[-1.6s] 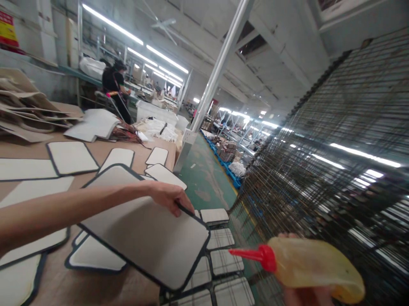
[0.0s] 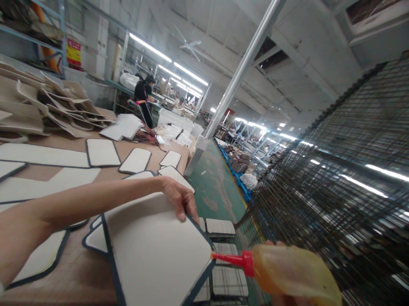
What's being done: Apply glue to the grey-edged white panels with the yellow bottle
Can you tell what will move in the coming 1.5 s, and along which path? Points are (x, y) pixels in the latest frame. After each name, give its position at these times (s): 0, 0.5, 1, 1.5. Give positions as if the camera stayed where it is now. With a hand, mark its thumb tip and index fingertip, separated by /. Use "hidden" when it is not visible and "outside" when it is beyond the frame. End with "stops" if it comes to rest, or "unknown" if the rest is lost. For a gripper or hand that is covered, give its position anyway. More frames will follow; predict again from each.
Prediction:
yellow glue bottle with red nozzle: (291, 274) (279, 274) (272, 278) (273, 282)
grey-edged white panel: (157, 248) (151, 247) (152, 241) (157, 231)
left hand: (182, 224)/(201, 229) (179, 213)/(195, 217) (177, 207)/(192, 211) (180, 204)/(193, 206)
right hand: (286, 270)/(275, 254) (287, 274)/(280, 251) (282, 273)/(273, 250) (264, 276)/(264, 262)

